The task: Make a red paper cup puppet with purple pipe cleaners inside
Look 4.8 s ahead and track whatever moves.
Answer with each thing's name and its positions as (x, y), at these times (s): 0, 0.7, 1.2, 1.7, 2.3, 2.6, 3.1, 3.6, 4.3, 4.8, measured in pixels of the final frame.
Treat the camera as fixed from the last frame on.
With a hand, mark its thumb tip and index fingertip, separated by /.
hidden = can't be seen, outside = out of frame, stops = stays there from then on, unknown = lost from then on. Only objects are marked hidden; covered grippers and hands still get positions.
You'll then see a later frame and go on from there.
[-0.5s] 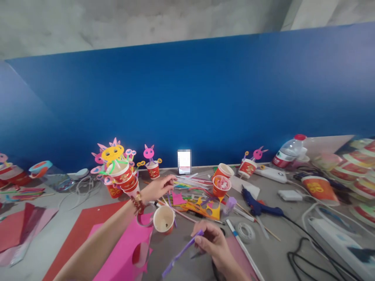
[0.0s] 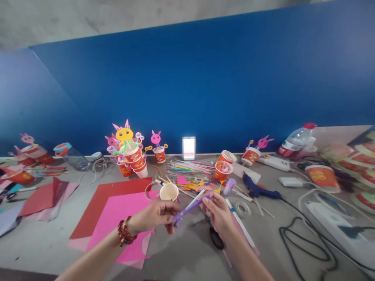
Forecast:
bundle of purple pipe cleaners and straw: (190, 208) (192, 219) (191, 221) (187, 218) (183, 222) (183, 227) (186, 227) stops
left hand: (180, 219)/(183, 216) (188, 242)/(199, 228) (191, 215)/(193, 227) (188, 208)/(190, 218) (186, 211)/(188, 230) (186, 212)/(197, 233) (187, 211)/(201, 234) (189, 215)/(202, 230) (190, 216)/(200, 226) (191, 218)/(201, 227)
right hand: (203, 199)/(203, 201) (195, 199)/(197, 200) (189, 202)/(193, 204) (186, 204)/(191, 205) (185, 205)/(189, 214) (184, 207)/(186, 210) (186, 207)/(189, 211) (185, 209)/(189, 211) stops

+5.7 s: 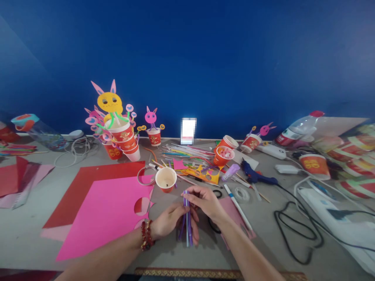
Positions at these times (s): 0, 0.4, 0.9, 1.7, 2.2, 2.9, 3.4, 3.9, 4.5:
bundle of purple pipe cleaners and straw: (187, 219) (188, 219) (187, 217) (191, 210) (191, 212) (189, 214) stops
left hand: (191, 206)/(199, 221) (191, 207)/(200, 223) (189, 200)/(200, 215) (192, 204)/(199, 213) (193, 205)/(198, 215) (192, 203)/(194, 208) stops
right hand: (184, 195)/(183, 198) (183, 196)/(185, 199) (185, 195)/(186, 198) (190, 187)/(191, 191) (189, 189)/(189, 191) (187, 192)/(187, 195) (187, 192)/(184, 192) (187, 193)/(184, 194) (187, 192)/(185, 196)

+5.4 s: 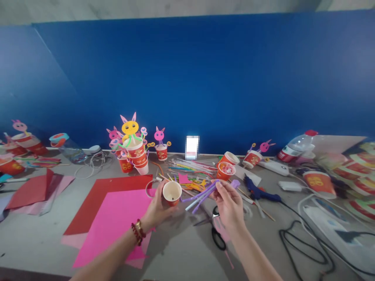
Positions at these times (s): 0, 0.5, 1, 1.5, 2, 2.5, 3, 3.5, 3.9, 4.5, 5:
bundle of purple pipe cleaners and straw: (194, 213) (195, 203) (192, 212) (192, 210) (191, 211) (191, 208) (191, 210) (191, 209) (196, 203) (199, 215) (191, 227)
red paper cup with a hole in the bottom: (172, 194) (186, 215) (188, 218) (190, 217) (191, 220) (191, 216) (191, 218) (191, 218) (190, 216) (180, 197) (178, 193)
left hand: (176, 204)/(167, 180) (182, 230)/(187, 199) (183, 237)/(189, 203) (184, 236)/(191, 203) (186, 238)/(193, 204) (188, 236)/(193, 205) (187, 238)/(192, 202) (188, 238)/(194, 206) (187, 231)/(192, 204) (177, 209)/(177, 182) (198, 223)/(201, 214)

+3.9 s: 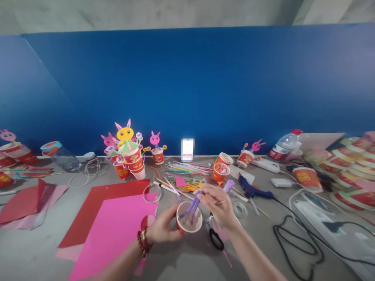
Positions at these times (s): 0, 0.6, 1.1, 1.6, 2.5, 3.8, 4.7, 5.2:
bundle of purple pipe cleaners and straw: (193, 206) (197, 217) (189, 230) (189, 231) (188, 230) (186, 233) (188, 236) (180, 228)
red paper cup with a hole in the bottom: (189, 219) (178, 200) (176, 197) stops
roll of clear tape: (240, 211) (240, 211) (240, 211) (240, 211) (240, 211) (240, 211) (204, 223) (192, 221)
left hand: (186, 235)/(190, 207) (175, 213)/(174, 186) (195, 226)/(198, 216) (195, 220)/(199, 229) (194, 217)/(196, 229) (191, 221)/(192, 235) (191, 233)/(200, 247) (181, 219)/(186, 211)
right hand: (199, 195)/(196, 197) (204, 198)/(200, 198) (194, 216)/(190, 219) (193, 212)/(190, 218) (191, 212)/(188, 215) (222, 209)/(219, 210) (209, 234)/(210, 235) (199, 234)/(194, 228)

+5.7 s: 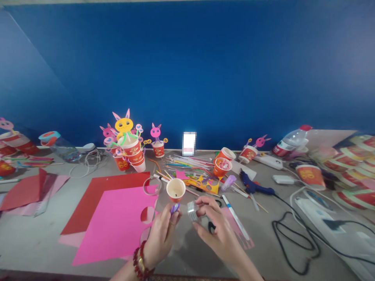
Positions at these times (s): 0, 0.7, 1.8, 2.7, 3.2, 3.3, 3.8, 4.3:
bundle of purple pipe cleaners and straw: (174, 212) (180, 215) (176, 220) (173, 224) (175, 217) (177, 218) (180, 216) (181, 216)
roll of clear tape: (193, 211) (194, 208) (196, 229) (194, 228) (205, 219) (205, 217) (202, 216) (202, 217)
left hand: (175, 217)/(178, 211) (184, 218)/(186, 215) (186, 219)/(182, 226) (183, 224)/(179, 229) (180, 215)/(183, 221) (179, 214)/(184, 224) (185, 215)/(183, 228) (186, 217)/(186, 226)
right hand: (197, 222)/(199, 221) (196, 220)/(195, 219) (189, 239)/(191, 224) (190, 235)/(191, 237) (200, 215)/(201, 222) (198, 214)/(199, 221) (191, 213)/(192, 219) (190, 214)/(192, 220)

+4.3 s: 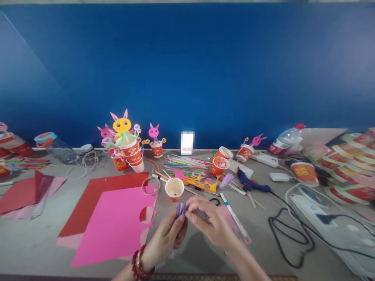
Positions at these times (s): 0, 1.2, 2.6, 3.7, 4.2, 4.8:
bundle of purple pipe cleaners and straw: (179, 214) (179, 214) (181, 218) (187, 222) (184, 220) (188, 231)
roll of clear tape: (200, 215) (197, 212) (192, 212) (195, 217) (189, 212) (185, 213)
left hand: (185, 215)/(185, 224) (185, 215)/(183, 227) (188, 218)/(185, 230) (190, 225)/(187, 239) (188, 219)/(188, 235) (196, 232)/(190, 251)
right hand: (189, 212)/(190, 218) (185, 210)/(188, 216) (182, 211)/(182, 211) (186, 224)/(187, 221) (189, 206)/(196, 218) (181, 213)/(193, 216)

